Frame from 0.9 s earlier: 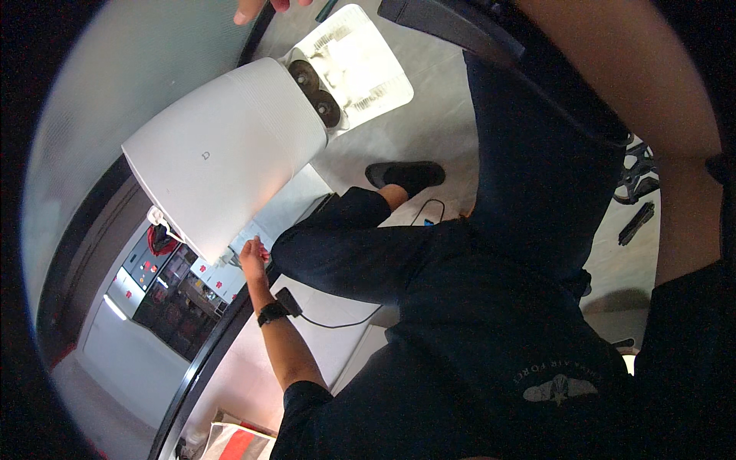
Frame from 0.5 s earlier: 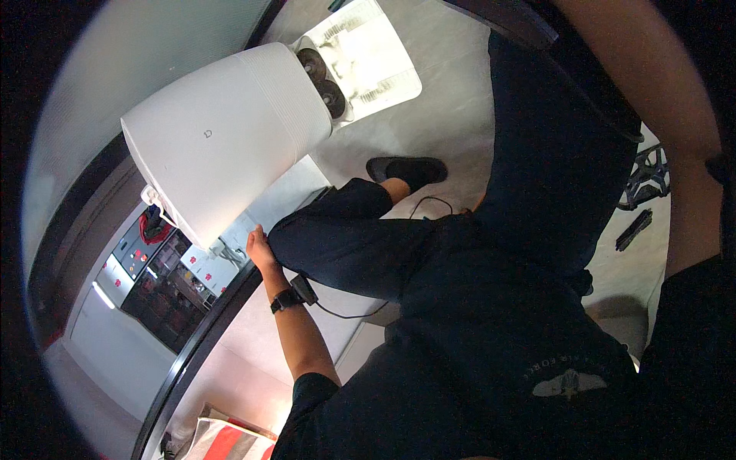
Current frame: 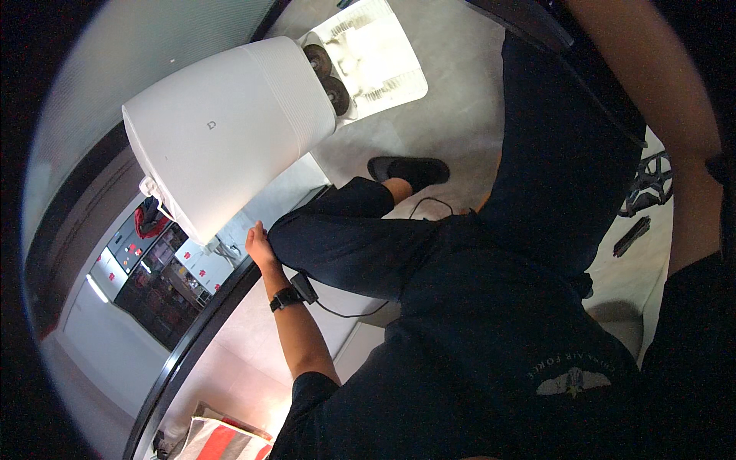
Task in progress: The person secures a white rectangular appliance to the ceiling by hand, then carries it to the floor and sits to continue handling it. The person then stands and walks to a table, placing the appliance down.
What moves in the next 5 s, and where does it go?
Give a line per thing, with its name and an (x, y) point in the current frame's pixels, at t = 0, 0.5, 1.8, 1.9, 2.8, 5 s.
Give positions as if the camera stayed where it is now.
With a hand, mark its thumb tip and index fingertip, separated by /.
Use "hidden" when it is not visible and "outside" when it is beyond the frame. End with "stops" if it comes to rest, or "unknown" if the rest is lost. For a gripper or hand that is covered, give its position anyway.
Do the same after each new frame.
left hand: (257, 220)/(262, 235) (257, 221)/(264, 235) (287, 171)/(284, 174) (284, 180)/(282, 182) (201, 397)/(200, 395) (207, 265)/(207, 264)
right hand: outside outside (359, 0)/outside (361, 6)/(366, 4) (143, 368)/(148, 372) (137, 160)/(142, 157)

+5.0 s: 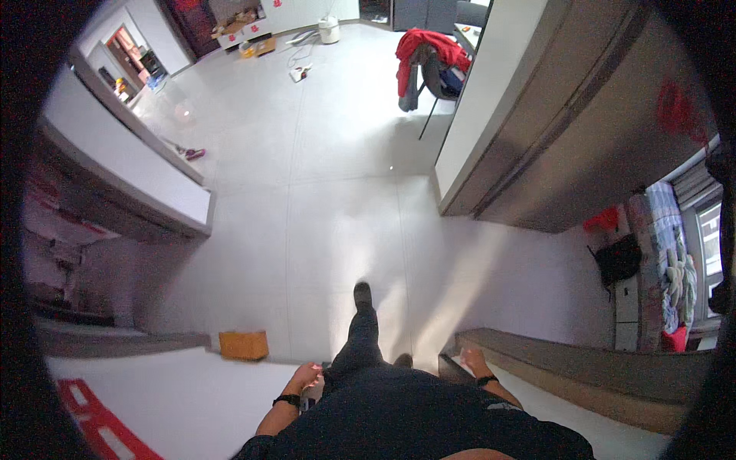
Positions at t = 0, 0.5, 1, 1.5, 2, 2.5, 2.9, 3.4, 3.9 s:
left hand: (318, 369)/(320, 371) (297, 217)/(298, 218) (279, 179)/(280, 183) (273, 124)/(275, 127) (293, 68)/(294, 70) (307, 55)/(306, 58) (334, 12)/(335, 13) (380, 14)/(378, 17) (410, 9)/(410, 11)
right hand: (462, 348)/(458, 350) (454, 300)/(452, 305) (439, 206)/(441, 208) (385, 95)/(388, 98) (372, 53)/(373, 56) (389, 17)/(391, 18) (437, 23)/(447, 25) (465, 37)/(469, 37) (471, 38)/(480, 42)

